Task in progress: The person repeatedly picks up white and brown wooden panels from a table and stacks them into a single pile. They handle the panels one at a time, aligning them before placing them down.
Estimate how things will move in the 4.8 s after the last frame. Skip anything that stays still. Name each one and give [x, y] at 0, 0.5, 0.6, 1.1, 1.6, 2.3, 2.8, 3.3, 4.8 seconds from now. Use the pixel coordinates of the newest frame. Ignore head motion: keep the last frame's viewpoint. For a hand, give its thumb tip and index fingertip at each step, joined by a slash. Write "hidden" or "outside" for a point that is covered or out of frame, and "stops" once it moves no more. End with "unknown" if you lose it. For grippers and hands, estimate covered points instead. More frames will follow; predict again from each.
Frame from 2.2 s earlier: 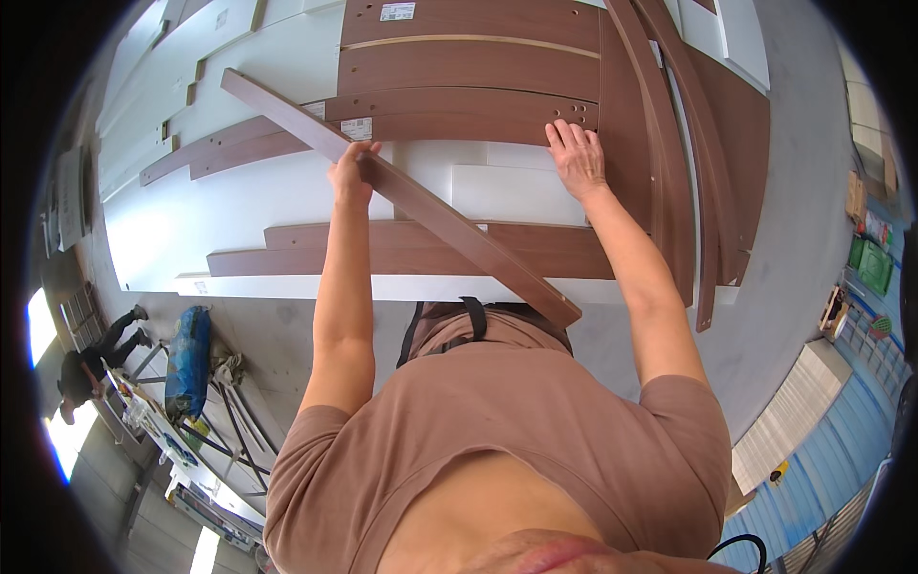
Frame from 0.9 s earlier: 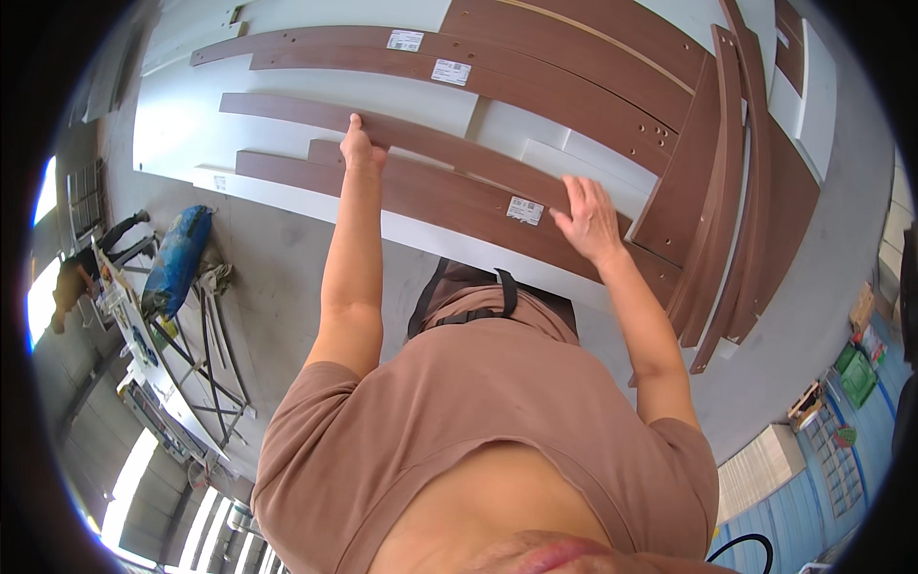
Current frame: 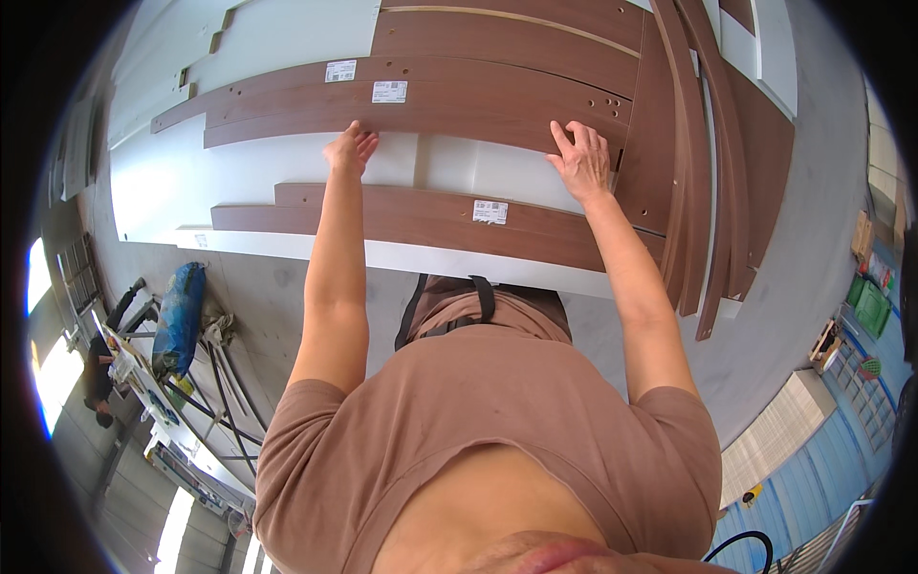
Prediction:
brown wooden strip: [423, 119] [429, 123] [423, 122] [400, 122] [392, 102] stops
brown wooden strip: [693, 158] [693, 158] [693, 158] [693, 158] [693, 158] [705, 185] [690, 137] stops
brown wooden strip with end holes: [727, 143] [727, 143] [727, 143] [727, 143] [727, 143] [727, 143] [789, 223] [779, 183] [194, 276]
small yellow sticker: hidden hidden hidden outside outside outside outside outside [111, 218]
left hand: [357, 124]/[360, 130] [386, 126]/[389, 134] [392, 126]/[394, 136] [406, 121]/[409, 132] [386, 148]/[390, 153] [483, 201]/[482, 202] [516, 207]/[513, 210] [543, 201]/[539, 204] [201, 222]/[206, 218]
right hand: [551, 157]/[555, 126] [568, 164]/[567, 142] [570, 164]/[568, 142] [576, 159]/[575, 138] [658, 176]/[690, 165] [669, 192]/[698, 185] [712, 180]/[738, 174] [723, 176]/[742, 170] [295, 269]/[282, 234]

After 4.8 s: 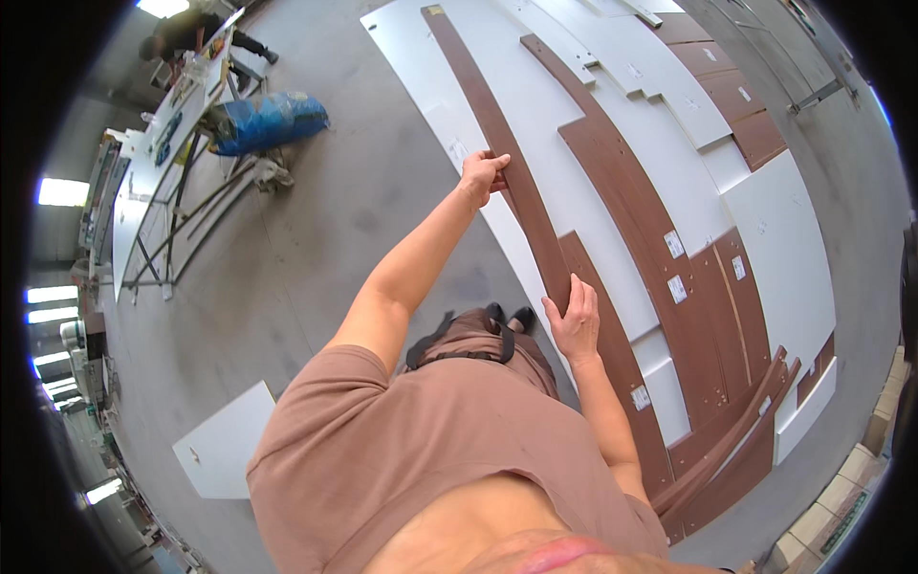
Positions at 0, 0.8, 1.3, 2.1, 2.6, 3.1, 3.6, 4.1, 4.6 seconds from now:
brown wooden strip with end holes: [525, 201] [450, 75] [494, 108] [516, 165] [512, 148] [502, 144] [500, 146] [491, 138] [489, 135]
small yellow sticker: [433, 11] outside [480, 2] [430, 137] [427, 147] [438, 156] [449, 164] [457, 159] [459, 159]
left hand: [507, 156]/[504, 157] [432, 20]/[446, 27] [471, 24]/[491, 31] [414, 104]/[426, 105] [399, 95]/[420, 104] stops
right hand: [548, 300]/[576, 275] [498, 220]/[521, 193] [500, 227]/[532, 205] [622, 245]/[628, 220] [405, 101]/[409, 105] [400, 108]/[404, 113] [411, 101]/[419, 103] [396, 110]/[402, 103] [396, 107]/[401, 97]

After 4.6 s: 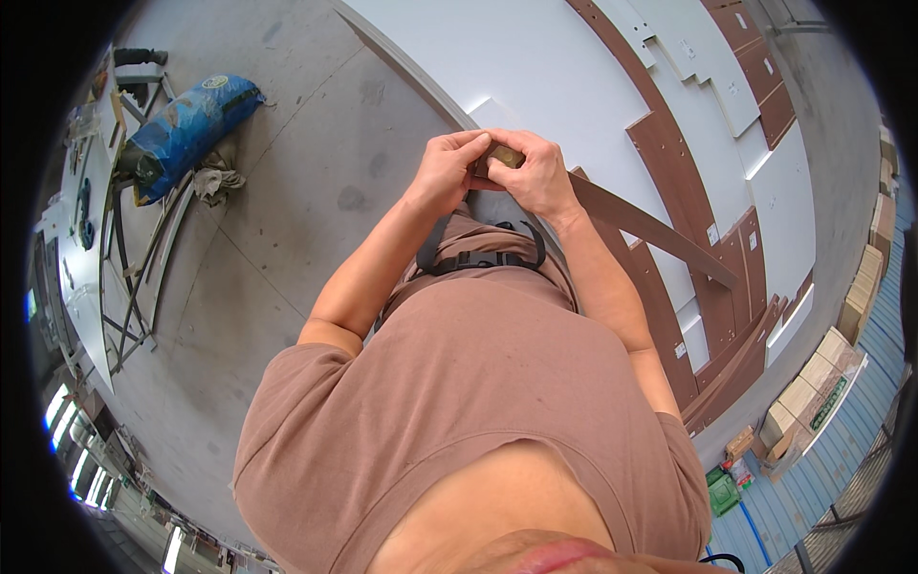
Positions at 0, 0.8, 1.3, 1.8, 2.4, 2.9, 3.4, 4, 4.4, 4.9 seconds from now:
brown wooden strip with end holes: [634, 222] [639, 217] [636, 212] [632, 212] [630, 211] [635, 212] [700, 245] [665, 216] [641, 197] [642, 198]
small yellow sticker: [503, 154] [496, 157] [495, 156] [494, 155] [500, 154] [504, 153] [507, 154] [510, 154] [512, 155] [522, 156]
left hand: [486, 132]/[504, 137] [483, 134]/[498, 139] [483, 132]/[496, 137] [482, 135]/[495, 140] [487, 134]/[501, 141] [494, 136]/[505, 142] [464, 132]/[477, 137] [479, 137]/[486, 142] [488, 136]/[500, 146] [495, 138]/[502, 146]
right hand: [493, 160]/[486, 134] [508, 154]/[509, 139] [490, 158]/[498, 160] [498, 162]/[505, 161] [494, 157]/[503, 160] [508, 159]/[515, 164] [484, 162]/[494, 159] [496, 160]/[503, 158] [518, 154]/[523, 157] [530, 155]/[532, 159]

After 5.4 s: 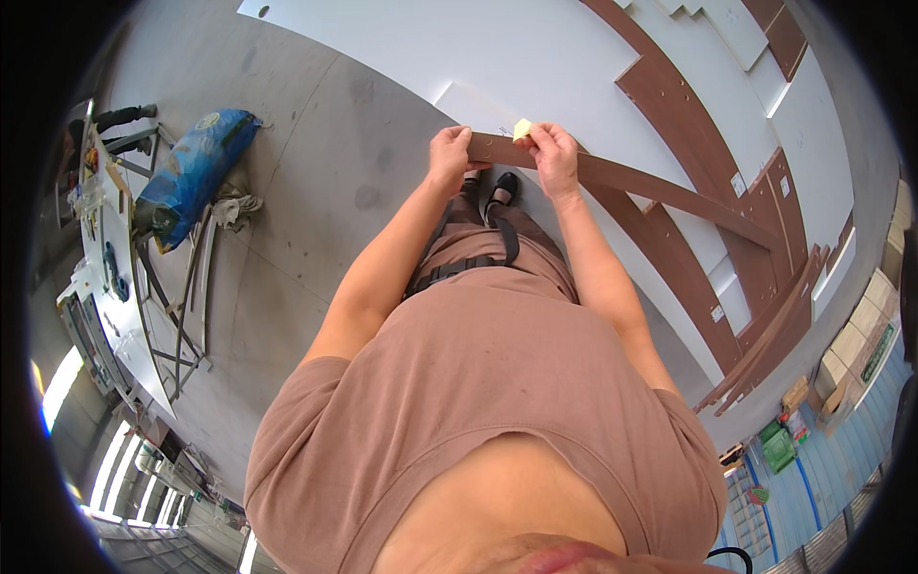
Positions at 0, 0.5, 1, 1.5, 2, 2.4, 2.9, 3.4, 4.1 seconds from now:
brown wooden strip with end holes: [641, 184] [626, 189] [581, 178] [581, 178] [581, 178] [581, 178] [581, 178] [581, 178] [654, 192]
small yellow sticker: [521, 129] [504, 121] [303, 120] [162, 125] [129, 155] [126, 159] hidden hidden hidden
left hand: [468, 128]/[474, 130] [479, 136]/[471, 133] [301, 205]/[306, 203] [249, 266]/[253, 265] [227, 239]/[236, 238] [213, 230]/[221, 230] [199, 230]/[204, 230] [239, 162]/[242, 153] [489, 165]/[511, 138]
right hand: [532, 126]/[525, 131] [511, 120]/[510, 122] [303, 116]/[310, 118] [159, 127]/[165, 124] [125, 150]/[129, 148] [127, 158]/[128, 158] [222, 135]/[227, 134] [343, 216]/[345, 217] [481, 237]/[479, 236]

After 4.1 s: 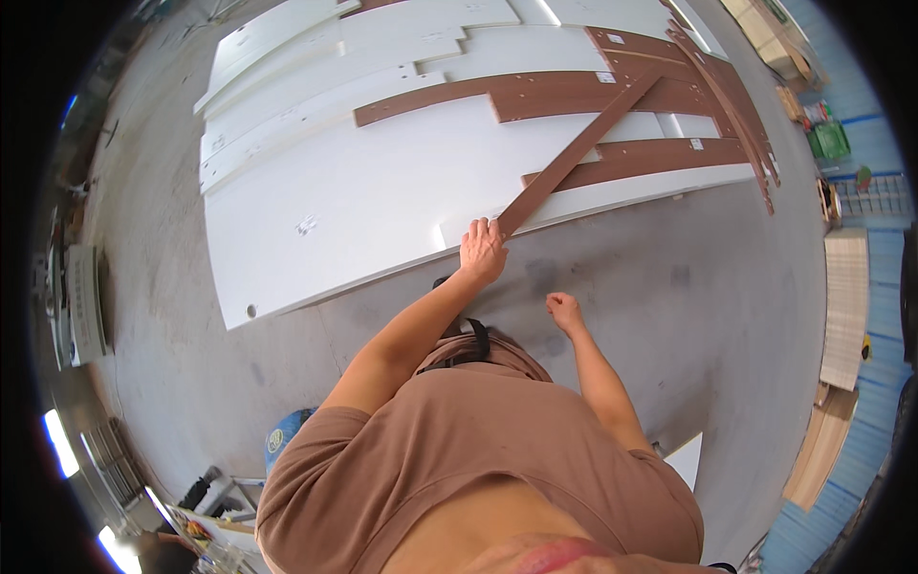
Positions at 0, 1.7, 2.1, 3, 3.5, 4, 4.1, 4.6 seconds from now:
brown wooden strip with end holes: [585, 143] [601, 121] [621, 119] [622, 115] [614, 112] stops
left hand: [503, 251]/[494, 222] [486, 188]/[475, 162] [545, 160]/[536, 136] [505, 158]/[473, 153] [504, 153]/[487, 151] [512, 153]/[490, 148] [515, 153]/[489, 143] [515, 151]/[489, 138]
right hand: [548, 298]/[546, 300] [582, 140]/[576, 134] [625, 134]/[618, 126] [633, 139]/[644, 129] stops

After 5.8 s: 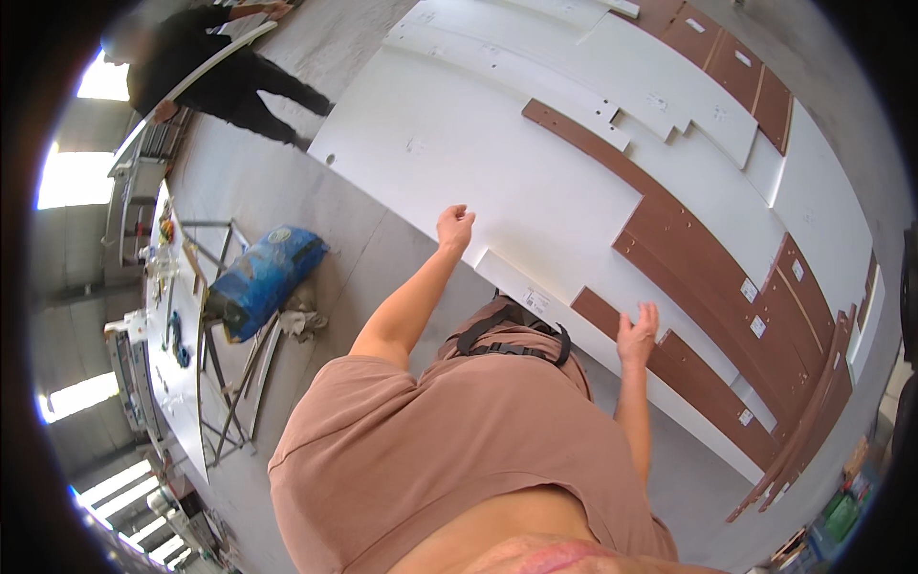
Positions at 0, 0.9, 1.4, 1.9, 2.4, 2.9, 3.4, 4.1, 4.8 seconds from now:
white panel with drilled holes: [186, 82] [186, 82] [186, 82] [186, 82] [480, 141] [478, 140] [490, 139] [506, 138] [504, 137]
left hand: [471, 214]/[462, 207] [404, 225]/[403, 224] [412, 245]/[411, 243] [428, 230]/[425, 228] [443, 168]/[431, 165] [483, 162]/[456, 143] [497, 166]/[466, 143] [518, 168]/[489, 143] unknown
right hand: [624, 314]/[641, 304] [551, 274]/[563, 259] [563, 280]/[574, 266] [550, 260]/[561, 235] [562, 230]/[564, 203] [575, 229]/[577, 206] [591, 235]/[591, 213] [613, 234]/[614, 213] [612, 231]/[615, 209]

